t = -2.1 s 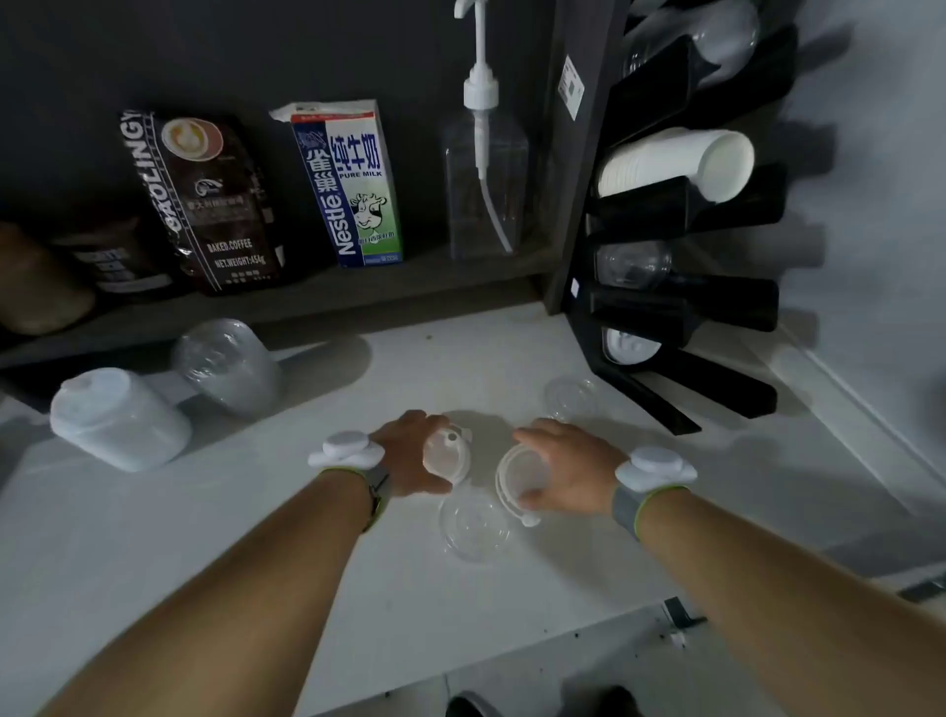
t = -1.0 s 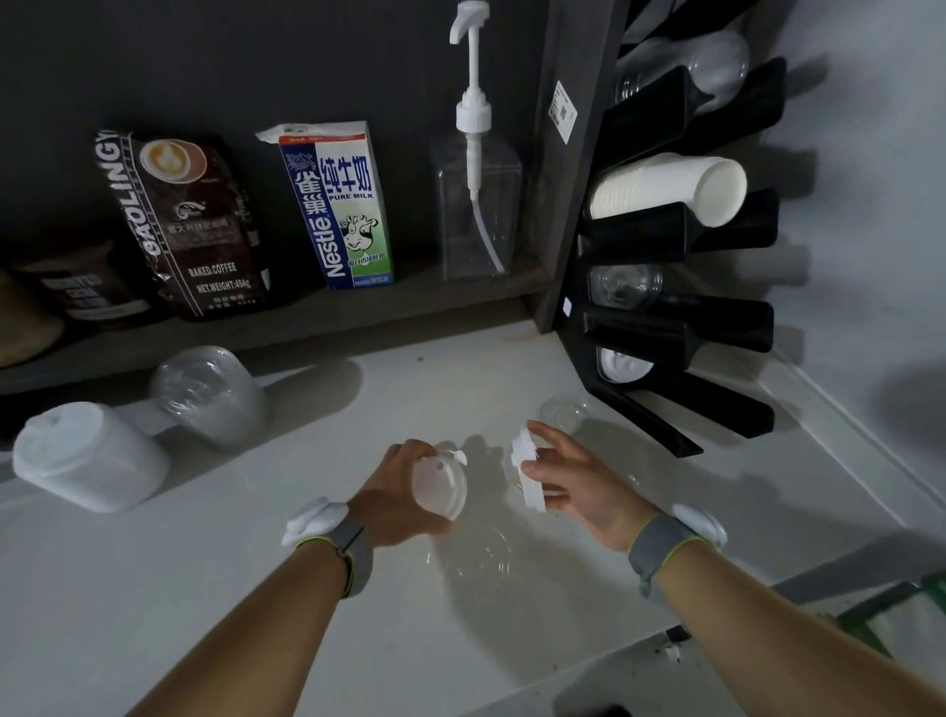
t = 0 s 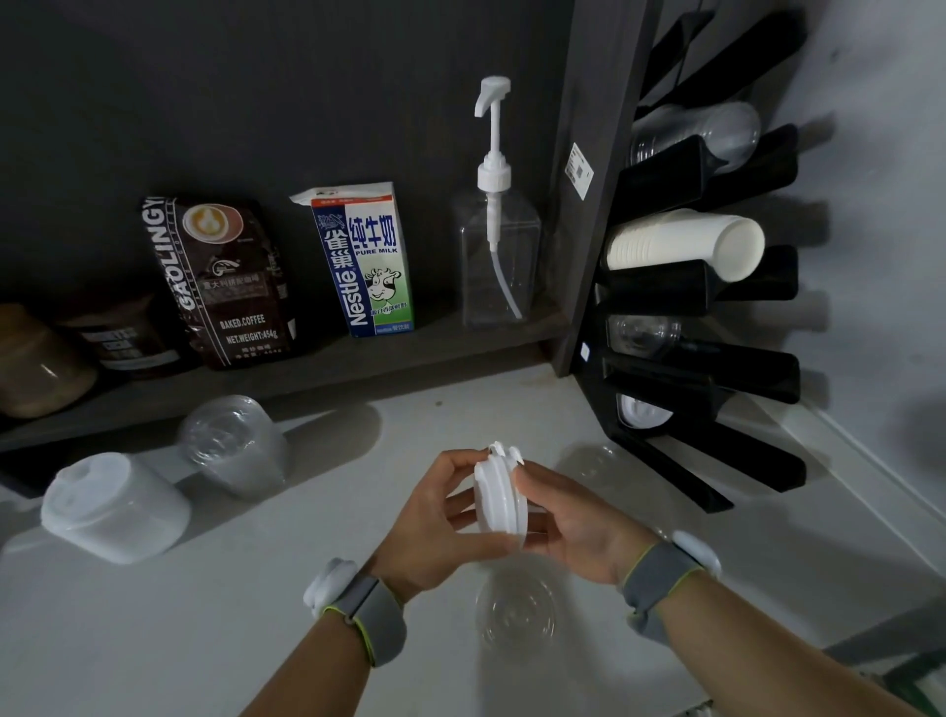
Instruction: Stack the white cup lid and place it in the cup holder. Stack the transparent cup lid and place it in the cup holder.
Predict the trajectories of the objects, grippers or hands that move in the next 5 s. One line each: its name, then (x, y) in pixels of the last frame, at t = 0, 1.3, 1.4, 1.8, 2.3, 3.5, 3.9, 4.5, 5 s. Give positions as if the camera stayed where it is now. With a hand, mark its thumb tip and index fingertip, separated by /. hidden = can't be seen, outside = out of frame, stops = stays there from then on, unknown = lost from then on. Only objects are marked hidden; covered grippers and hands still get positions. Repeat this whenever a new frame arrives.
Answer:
white cup lid: (492, 497) (631, 490) (654, 487) (732, 461) (736, 433) (661, 400) (670, 403) hidden hidden
white cup lid: (510, 494) (641, 486) (660, 487) (722, 462) (722, 437) (652, 402) stops
left hand: (522, 544)/(495, 464) (693, 537)/(629, 450) (703, 523)/(636, 441) (715, 477)/(699, 458) (713, 452)/(695, 434) (632, 414)/(612, 413) (630, 432)/(613, 432) (520, 612)/(499, 581) (560, 679)/(523, 573)
right hand: (513, 468)/(485, 471) (657, 512)/(658, 475) (694, 499)/(688, 466) (771, 464)/(764, 438) (768, 437)/(757, 409) (690, 402)/(685, 395) (739, 403)/(737, 415) (727, 584)/(722, 553) (622, 608)/(622, 529)

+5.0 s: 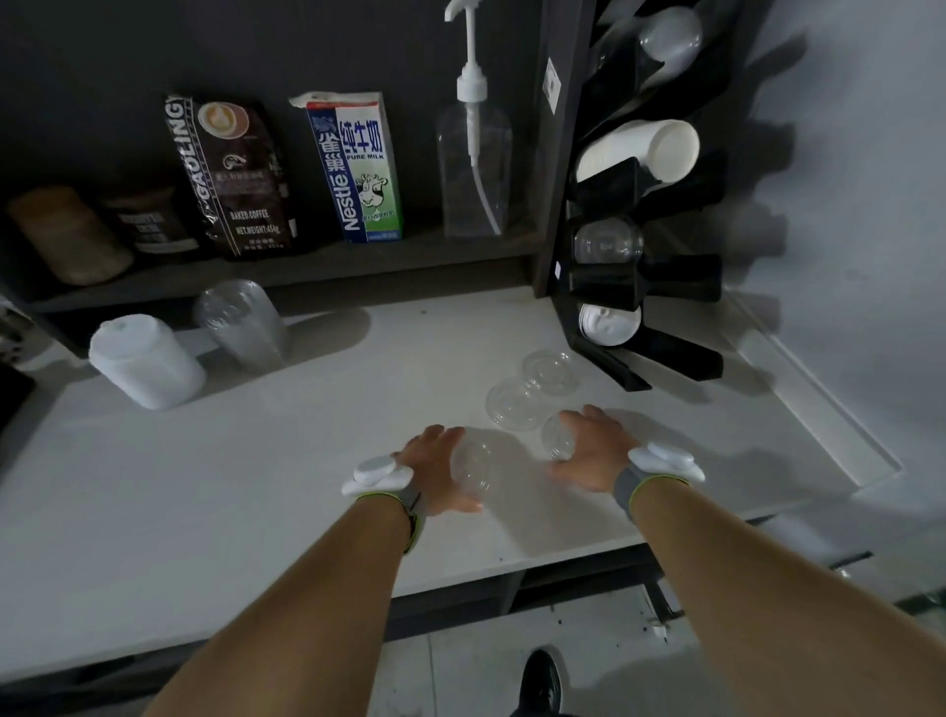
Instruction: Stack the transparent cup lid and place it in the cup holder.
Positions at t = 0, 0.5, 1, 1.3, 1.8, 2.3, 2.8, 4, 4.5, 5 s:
transparent cup lid: (476, 464) (490, 457) (482, 462) (492, 471) (502, 425) (488, 431) (492, 441) (491, 438) (485, 441) (498, 422)
transparent cup lid: (563, 436) (537, 432) (495, 456) (492, 472) (502, 426) (488, 432) (492, 441) (491, 436) (486, 438) (498, 420)
transparent cup lid: (514, 405) (514, 405) (514, 405) (514, 405) (514, 405) (488, 436) (492, 441) (491, 436) (486, 438) (498, 420)
transparent cup lid: (550, 371) (550, 371) (550, 371) (550, 371) (550, 371) (550, 371) (546, 373) (523, 413) (486, 438) (498, 420)
left hand: (484, 509)/(470, 438) (486, 500)/(478, 438) (489, 487)/(457, 423) (458, 458)/(461, 436) (466, 407)/(480, 402) (448, 413)/(461, 407) (510, 373)/(503, 367) (475, 420)/(463, 421) (456, 433)/(464, 427) (469, 417)/(470, 406)
right hand: (547, 468)/(563, 414) (532, 464)/(547, 415) (496, 464)/(510, 426) (523, 459)/(511, 447) (531, 424)/(536, 408) (515, 436)/(515, 431) (557, 390)/(554, 397) (522, 416)/(526, 413) (507, 427)/(501, 428) (524, 410)/(531, 399)

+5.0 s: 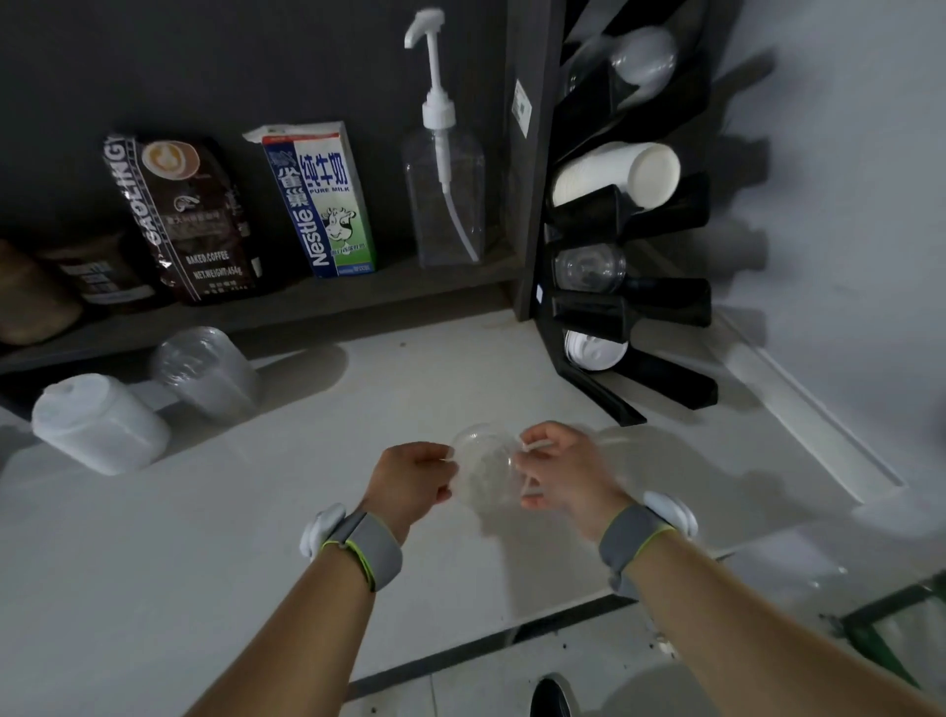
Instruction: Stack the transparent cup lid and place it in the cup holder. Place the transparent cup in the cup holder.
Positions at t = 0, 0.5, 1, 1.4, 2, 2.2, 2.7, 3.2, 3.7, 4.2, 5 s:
transparent cup lid: (486, 467) (609, 324) (649, 267) (609, 275) (595, 276) stops
transparent cup lid: (486, 467) (615, 322) (661, 261) (620, 267) (606, 267) (605, 267) hidden hidden hidden hidden hidden
transparent cup lid: (486, 467) (615, 322) (661, 261) (620, 267) (606, 267) (605, 267) hidden hidden hidden hidden hidden
transparent cup lid: (486, 467) (618, 321) (664, 259) (621, 266) (607, 267) (605, 267) hidden hidden hidden hidden hidden
tall stack of transparent lids: (205, 374) (205, 374) (205, 374) (205, 374) (205, 374) (205, 374) (205, 374) (205, 374) (205, 374) (206, 376) (251, 448)
left hand: (455, 466)/(455, 454) (572, 324)/(572, 313) (620, 273)/(619, 257) (585, 267)/(573, 269) (580, 268)/(567, 272) (568, 285)/(573, 284) (464, 477)/(445, 448) (226, 588)/(218, 550) (191, 425)/(195, 436) (153, 372)/(196, 371) (195, 442)/(235, 440)
right hand: (513, 456)/(519, 444) (648, 321)/(648, 300) (688, 255)/(692, 240) (638, 272)/(647, 263) (629, 265)/(632, 271) (667, 287)/(669, 299) (689, 402)/(709, 419) (411, 494)/(428, 471) (283, 404)/(312, 423) (236, 349)/(226, 370) (286, 416)/(272, 433)

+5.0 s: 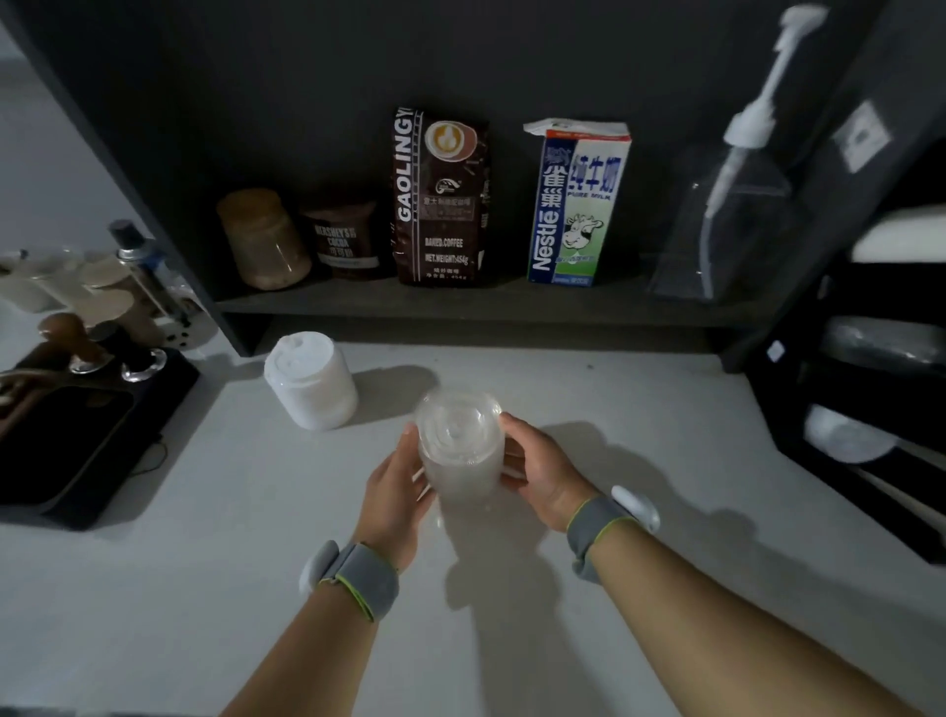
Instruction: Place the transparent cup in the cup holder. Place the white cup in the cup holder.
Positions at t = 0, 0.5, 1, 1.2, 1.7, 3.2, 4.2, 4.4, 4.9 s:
tall stack of transparent lids: (461, 444) (696, 495) outside outside outside (910, 341) stops
left hand: (422, 426)/(448, 430) (655, 469)/(688, 483) outside outside outside (838, 427)/(797, 396) (286, 552)/(275, 523) (277, 477)/(267, 478) (279, 356)/(281, 384)
right hand: (501, 420)/(484, 433) (778, 484)/(745, 490) outside outside outside outside (489, 518)/(501, 520) (434, 459)/(453, 461) (330, 353)/(337, 374)

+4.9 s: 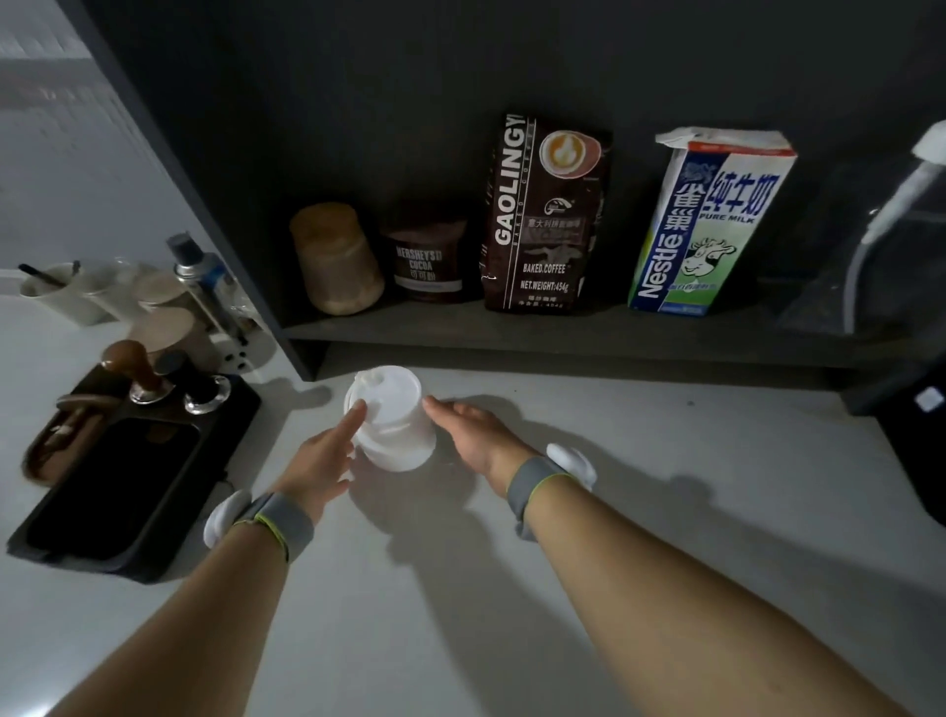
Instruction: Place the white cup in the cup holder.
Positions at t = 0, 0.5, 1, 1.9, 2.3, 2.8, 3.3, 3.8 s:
tall stack of white lids: (390, 417) (398, 414) (446, 438) outside outside outside outside outside
left hand: (363, 401)/(357, 423) (376, 393)/(378, 405) (426, 441)/(435, 443) outside outside outside outside outside
right hand: (423, 401)/(423, 418) (422, 399)/(421, 415) (471, 433)/(465, 445) outside outside outside outside outside

